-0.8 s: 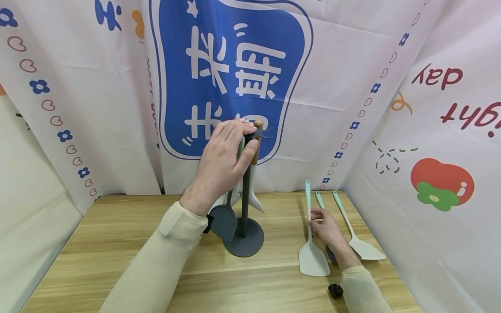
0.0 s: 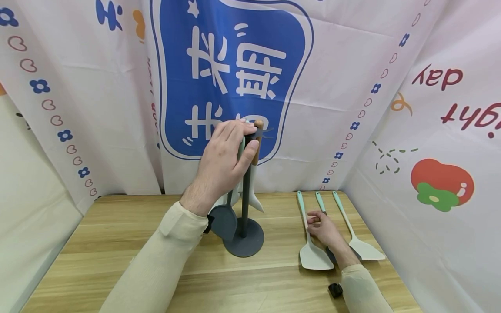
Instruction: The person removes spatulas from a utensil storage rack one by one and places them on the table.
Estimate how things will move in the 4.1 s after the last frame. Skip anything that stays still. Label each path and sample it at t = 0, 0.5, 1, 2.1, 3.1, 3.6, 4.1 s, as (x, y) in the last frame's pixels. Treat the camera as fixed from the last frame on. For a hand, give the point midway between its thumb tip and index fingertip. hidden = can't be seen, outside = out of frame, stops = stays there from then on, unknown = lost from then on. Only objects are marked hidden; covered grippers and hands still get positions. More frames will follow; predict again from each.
right hand: (300, 220) (300, 215) (294, 204) (266, 182) (245, 175) stops

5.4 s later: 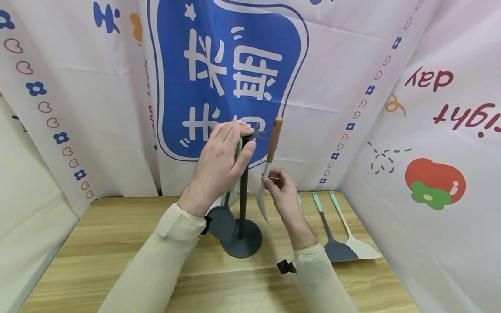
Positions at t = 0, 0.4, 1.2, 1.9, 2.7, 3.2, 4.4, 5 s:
white spatula with wooden handle: (267, 171) (273, 176) (279, 188) (288, 204) (282, 221) (281, 225) (280, 230) (280, 233)
right hand: (258, 175) (265, 175) (273, 185) (281, 197) (274, 210) (272, 213) (273, 216) (272, 222)

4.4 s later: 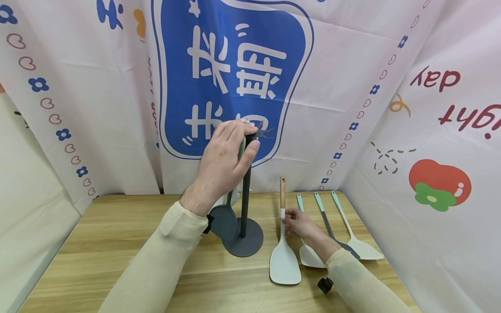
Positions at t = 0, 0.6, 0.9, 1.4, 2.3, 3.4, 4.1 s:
white spatula with wooden handle: (283, 230) (282, 233) (282, 234) (281, 235) (284, 240) stops
right hand: (275, 215) (274, 221) (274, 223) (275, 222) (268, 201) (237, 191) (236, 192)

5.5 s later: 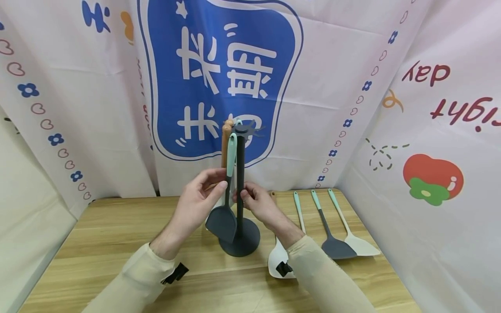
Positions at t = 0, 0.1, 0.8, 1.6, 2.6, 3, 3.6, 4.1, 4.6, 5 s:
dark gray spatula with mint handle: (228, 190) (228, 190) (232, 197) (234, 197) (225, 200) (212, 208) (204, 215) (202, 220) (203, 225) (204, 230)
left hand: (220, 177) (220, 178) (226, 183) (229, 185) (219, 187) (206, 192) (198, 195) (195, 199) (196, 205) (198, 211)

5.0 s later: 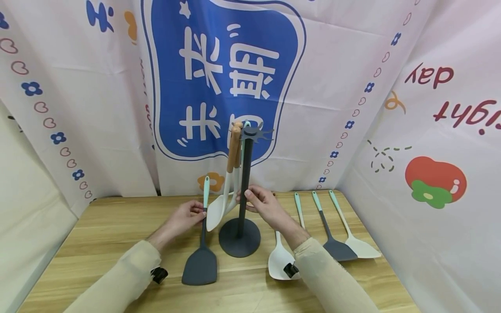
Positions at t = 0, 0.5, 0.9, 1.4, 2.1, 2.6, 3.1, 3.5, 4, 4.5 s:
dark gray spatula with mint handle: (204, 230) (204, 236) (205, 239) (205, 240) (200, 247) stops
left hand: (198, 211) (200, 216) (201, 219) (200, 221) (199, 200) (202, 188) (211, 182) (219, 178) (222, 177) (218, 177)

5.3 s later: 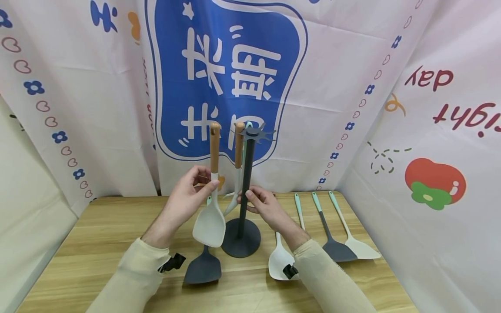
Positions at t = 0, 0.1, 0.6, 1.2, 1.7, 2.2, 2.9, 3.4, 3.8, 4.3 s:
white spatula with wooden handle: (214, 185) (212, 186) (200, 193) (183, 202) (175, 212) (173, 224) (176, 237) (179, 241) stops
left hand: (208, 178) (206, 178) (196, 182) (177, 189) (170, 196) (170, 206) (174, 218) (177, 223) (178, 225) (177, 227)

